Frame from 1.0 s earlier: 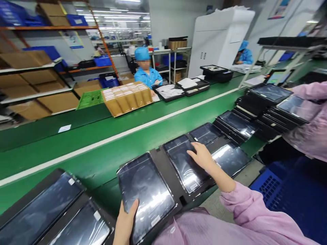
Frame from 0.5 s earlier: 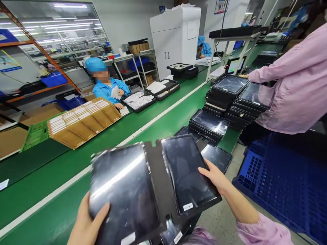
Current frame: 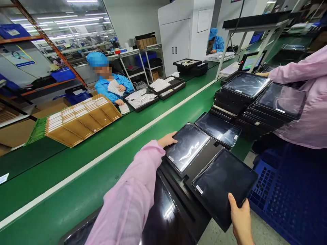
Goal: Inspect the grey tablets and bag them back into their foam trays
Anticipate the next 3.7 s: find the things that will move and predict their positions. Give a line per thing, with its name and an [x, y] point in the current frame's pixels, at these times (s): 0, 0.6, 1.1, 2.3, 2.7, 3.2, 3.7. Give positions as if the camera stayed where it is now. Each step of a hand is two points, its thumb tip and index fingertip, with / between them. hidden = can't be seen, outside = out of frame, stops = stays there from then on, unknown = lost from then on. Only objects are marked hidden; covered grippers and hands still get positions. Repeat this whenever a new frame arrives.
left hand: [177, 144]/[179, 135] outside outside outside outside outside outside
right hand: [227, 193]/[235, 192] [176, 198]/[178, 181] [116, 212]/[116, 215] outside [151, 200]/[147, 198] [170, 176]/[166, 166] [187, 184]/[185, 173]

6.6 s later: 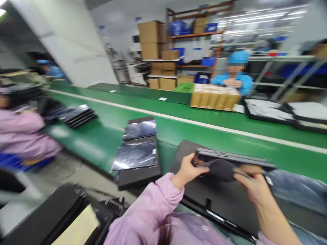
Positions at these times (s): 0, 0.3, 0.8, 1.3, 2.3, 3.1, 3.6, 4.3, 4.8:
grey tablet in clear film: [232, 163] [224, 171] [220, 168] [211, 172] [207, 162] [210, 169] [212, 158] [212, 151] [215, 147]
grey tablet in clear film: [235, 157] [222, 166] [219, 163] [215, 175] [210, 167] [213, 174] [215, 161] [215, 154] [218, 149]
left hand: [213, 170]/[205, 161] [212, 171]/[208, 159] [203, 156]/[200, 153] [211, 142]/[211, 136] [209, 139]/[209, 132] [213, 143]/[211, 131] [210, 163]/[213, 147] [211, 117]/[215, 123] [206, 116]/[211, 120]
right hand: [232, 174]/[234, 178] [237, 176]/[235, 165] [227, 177]/[224, 174] [212, 155]/[210, 153] [210, 139]/[209, 134] [213, 143]/[213, 132] [217, 160]/[220, 145] [210, 125]/[207, 124] [208, 121]/[203, 123]

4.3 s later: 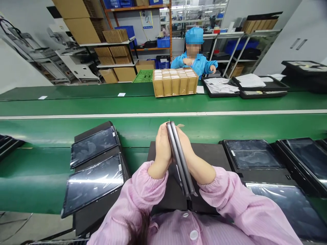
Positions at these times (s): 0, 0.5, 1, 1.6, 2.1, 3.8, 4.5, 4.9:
grey tablet in clear film: [178, 160] [181, 152] [176, 155] [192, 185] [194, 183] [190, 171] [151, 164] [168, 172]
grey tablet in clear film: [183, 159] [183, 148] [180, 152] [210, 199] [203, 186] hidden [233, 169] [216, 173]
left hand: [164, 122]/[173, 124] [161, 119]/[170, 119] [168, 147]/[166, 129] [181, 145]/[180, 127] [183, 140]/[182, 132] [184, 192]/[182, 178] [149, 177]/[144, 176] [156, 186]/[152, 181]
right hand: [170, 128]/[166, 127] [167, 122]/[163, 124] [182, 148]/[175, 124] [203, 152]/[192, 129] [195, 144]/[191, 133] [205, 199]/[216, 207] [226, 167]/[223, 148] [197, 159]/[198, 166]

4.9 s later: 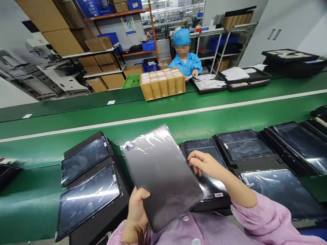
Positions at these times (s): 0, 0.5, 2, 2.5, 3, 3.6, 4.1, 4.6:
black foam tray: [181, 180] [181, 180] [179, 173] [243, 159] [264, 161] [262, 162] [266, 162] [266, 162]
grey tablet in clear film: [161, 177] [190, 162] [156, 172] [226, 138] [251, 142] stops
grey tablet in clear film: [208, 170] [208, 170] [205, 171] [271, 185] [287, 186] [289, 189] [294, 192] [294, 192]
left hand: [149, 193]/[145, 189] [176, 185]/[173, 177] [145, 170]/[138, 167] [217, 116]/[214, 115] [196, 128]/[195, 127] [146, 173]/[144, 168] [150, 182]/[143, 172] [150, 186]/[141, 177]
right hand: [189, 160]/[191, 167] outside [216, 170]/[221, 158] [282, 195]/[285, 196] [281, 194]/[322, 207] [253, 195]/[261, 186] [202, 165]/[199, 160] [173, 155]/[172, 159]

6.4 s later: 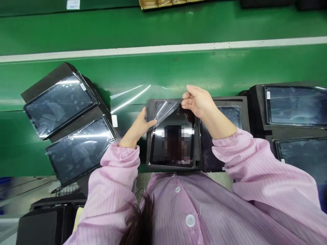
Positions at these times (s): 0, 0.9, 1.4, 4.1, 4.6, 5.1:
grey tablet in clear film: [173, 136] [173, 136] [173, 136] hidden hidden [159, 122]
grey tablet in clear film: [222, 133] [222, 133] [222, 133] hidden hidden [164, 129]
left hand: [155, 121]/[145, 106] [209, 148]/[208, 134] [203, 147]/[197, 150] unknown
right hand: [189, 84]/[187, 85] [233, 108]/[229, 108] [247, 166]/[238, 154] unknown

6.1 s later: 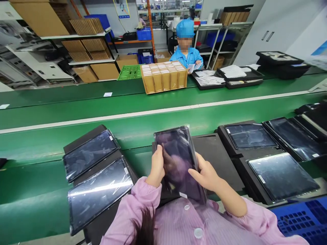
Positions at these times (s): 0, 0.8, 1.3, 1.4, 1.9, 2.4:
grey tablet in clear film: [179, 163] [175, 170] [175, 168] [175, 167] [176, 168] [176, 170]
grey tablet in clear film: [185, 164] [178, 169] [178, 167] [178, 167] [179, 168] [180, 170]
left hand: [161, 148]/[167, 151] [170, 139]/[169, 135] [171, 142]/[170, 135] [172, 144]/[170, 134] [174, 147]/[171, 133] [173, 171]/[172, 157]
right hand: [187, 169]/[187, 154] [172, 139]/[171, 135] [172, 143]/[171, 135] [173, 145]/[171, 135] [174, 148]/[171, 134] [181, 171]/[176, 158]

